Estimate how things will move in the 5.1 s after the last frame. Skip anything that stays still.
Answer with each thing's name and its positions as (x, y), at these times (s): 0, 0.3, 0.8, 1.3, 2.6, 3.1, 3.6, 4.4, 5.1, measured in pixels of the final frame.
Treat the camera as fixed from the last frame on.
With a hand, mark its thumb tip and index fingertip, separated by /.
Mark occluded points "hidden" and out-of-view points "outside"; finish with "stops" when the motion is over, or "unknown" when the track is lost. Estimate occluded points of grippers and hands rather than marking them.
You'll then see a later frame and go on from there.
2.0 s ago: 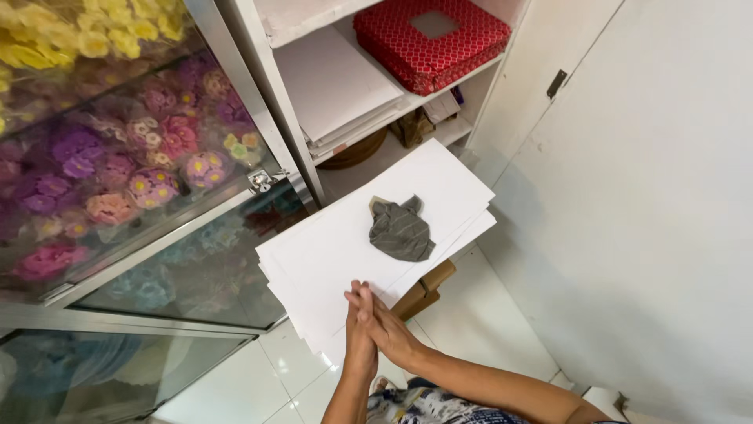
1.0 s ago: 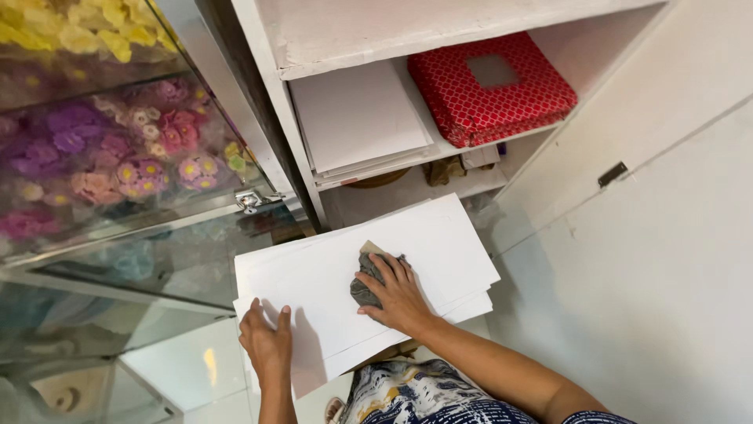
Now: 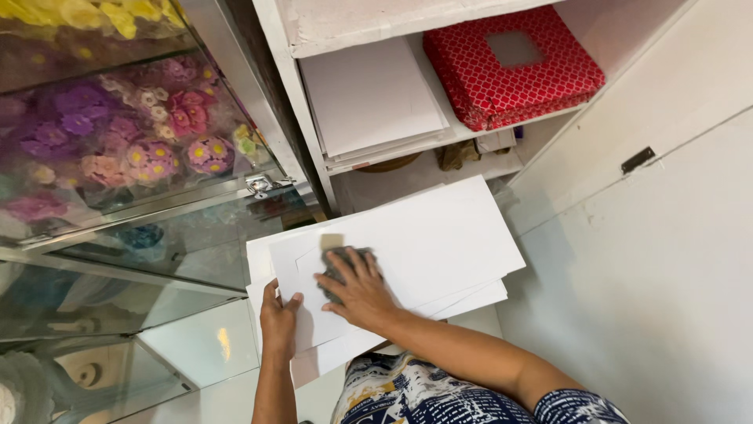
gray cleaning cloth: (340, 265) (379, 240) (392, 218) (329, 287) (446, 191) (357, 232) (381, 290) (333, 279) (442, 193)
left hand: (297, 295)/(285, 279) (298, 295)/(289, 279) (298, 295)/(293, 299) (298, 296)/(281, 307) (299, 294)/(297, 292) (299, 296)/(292, 302) (300, 296)/(278, 309) stops
right hand: (322, 309)/(314, 273) (376, 266)/(361, 246) (385, 228)/(377, 219) (342, 319)/(315, 307) (444, 204)/(434, 189) (352, 252)/(342, 239) (383, 312)/(365, 303) (347, 307)/(318, 293) (433, 212)/(432, 188)

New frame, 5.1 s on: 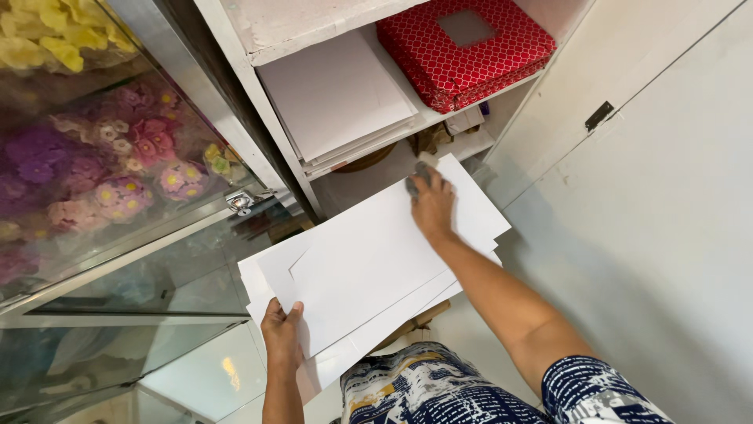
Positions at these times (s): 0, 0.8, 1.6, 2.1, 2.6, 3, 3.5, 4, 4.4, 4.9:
gray cleaning cloth: (421, 179) (335, 269) (423, 238) (356, 302) (466, 225) (420, 245) (391, 256) (443, 182) (347, 222) (343, 229)
left hand: (298, 305)/(279, 322) (298, 306)/(281, 322) (301, 304)/(283, 320) (301, 305)/(289, 318) (300, 304)/(297, 295) stops
right hand: (416, 199)/(410, 175) (354, 291)/(326, 282) (422, 264)/(410, 241) (383, 323)/(351, 321) (471, 249)/(455, 228) (427, 275)/(411, 254) (408, 282)/(382, 266) (439, 196)/(436, 179) (356, 246)/(339, 228) (362, 254)/(337, 239)

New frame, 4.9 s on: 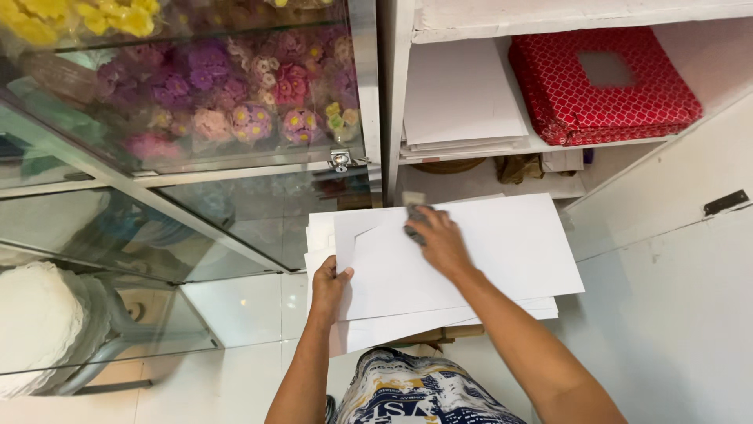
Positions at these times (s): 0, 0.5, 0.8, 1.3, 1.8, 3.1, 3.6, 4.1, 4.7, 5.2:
gray cleaning cloth: (416, 219) (516, 208) (465, 220) (380, 293) (490, 273) (518, 257) (563, 267) (493, 273) (471, 278) (445, 263)
white cardboard sheet: (454, 257) (450, 259) (449, 260) (450, 257) (447, 257) (424, 260) (422, 261) (429, 263) (434, 261) (443, 257)
left hand: (351, 269)/(351, 258) (350, 269)/(349, 259) (352, 268)/(353, 258) (353, 268)/(353, 259) (354, 270)/(355, 259) (330, 275)/(327, 261) (327, 279)/(326, 268) (329, 271)/(321, 262) (336, 267)/(324, 253) (359, 274)/(336, 238)
right hand: (425, 248)/(408, 226) (510, 226)/(509, 206) (460, 247)/(454, 226) (400, 325)/(373, 315) (499, 304)/(477, 277) (509, 269)/(509, 243) (554, 263)/(566, 243) (484, 282)/(487, 257) (462, 281)/(464, 261) (434, 277)/(436, 251)

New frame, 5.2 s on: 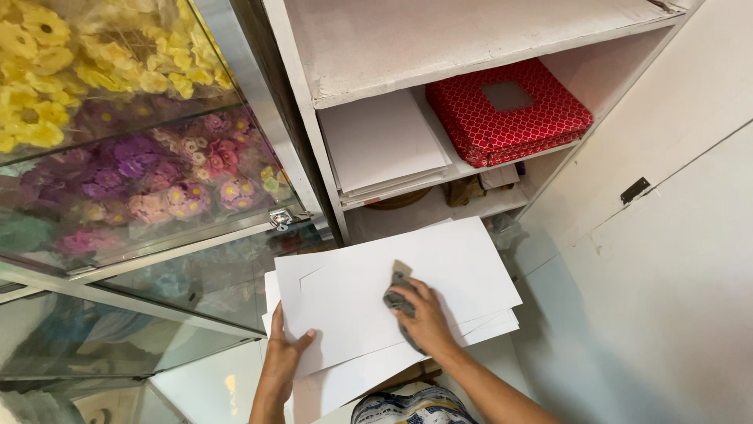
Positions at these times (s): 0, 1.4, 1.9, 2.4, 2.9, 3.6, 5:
gray cleaning cloth: (401, 299) (344, 276) (445, 235) (346, 310) (476, 272) (545, 361) (511, 359)
white cardboard sheet: (395, 294) (401, 291) (396, 293) (399, 290) (379, 290) (396, 277) (462, 270)
left hand: (314, 330)/(287, 297) (314, 330)/(298, 294) (316, 324)/(295, 291) (318, 323)/(298, 292) (297, 327)/(286, 297) (303, 330)/(284, 296) (338, 314)/(343, 298)
right hand: (394, 316)/(391, 289) (359, 299)/(335, 280) (442, 248)/(440, 226) (362, 336)/(337, 319) (466, 274)/(470, 257) (533, 331)/(525, 315) (493, 330)/(492, 316)

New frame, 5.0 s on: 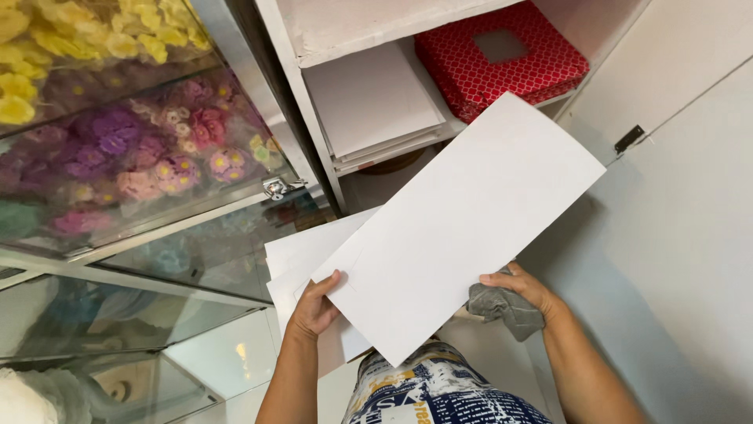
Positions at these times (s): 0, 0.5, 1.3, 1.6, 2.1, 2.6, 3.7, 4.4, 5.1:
gray cleaning cloth: (506, 307) (498, 288) (487, 210) (489, 228) (457, 201) (440, 163) (428, 180) (410, 237) (394, 237)
white cardboard sheet: (456, 226) (431, 228) (376, 150) (366, 136) (372, 116) (371, 96) (365, 105) stops
white cardboard sheet: (318, 257) (318, 257) (318, 257) (318, 257) (318, 257) (318, 257) (318, 257) (318, 257) (300, 290)
left hand: (338, 276)/(341, 261) (332, 287)/(340, 266) (348, 229)/(339, 209) (359, 210)/(347, 196) (371, 183)/(359, 174) (362, 160)/(362, 158) (352, 175)/(358, 174) (314, 297)/(295, 278) (290, 295)/(259, 275)
right hand: (488, 282)/(487, 269) (476, 267)/(477, 256) (472, 178)/(449, 164) (482, 200)/(448, 183) (454, 166)/(455, 157) (445, 136)/(442, 141) (410, 146)/(427, 155) (399, 244)/(403, 220) (390, 254)/(385, 231)

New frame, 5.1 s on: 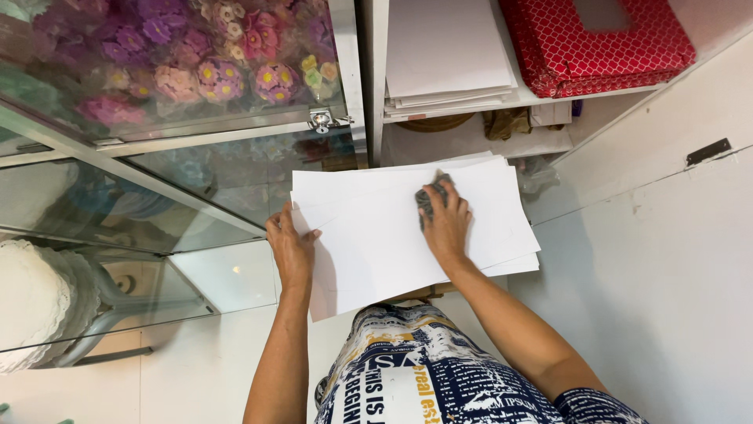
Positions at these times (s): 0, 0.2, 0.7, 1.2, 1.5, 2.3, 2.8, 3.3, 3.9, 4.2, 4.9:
gray cleaning cloth: (432, 198) (381, 215) (413, 185) (483, 172) (476, 173) (324, 205) (429, 186) (486, 186) (338, 207) (348, 246) (510, 215)
white cardboard sheet: (412, 236) (412, 234) (417, 227) (414, 230) (409, 233) (401, 226) (414, 226) (409, 232) (417, 222) stops
left hand: (315, 232)/(287, 206) (314, 234)/(297, 206) (316, 234)/(299, 213) (316, 231)/(288, 212) (300, 240)/(286, 231) (303, 227)/(283, 199) (310, 214)/(296, 189) (321, 246)/(298, 210) (318, 227)/(305, 200) (320, 228)/(308, 202) (323, 228)/(316, 207)
right hand: (423, 215)/(425, 189) (383, 243)/(368, 214) (417, 208)/(401, 182) (477, 180)/(482, 159) (469, 180)/(475, 161) (318, 216)/(315, 185) (428, 203)/(424, 174) (483, 186)/(495, 168) (332, 219)/(333, 193) (358, 273)/(339, 247) (500, 228)/(507, 203)

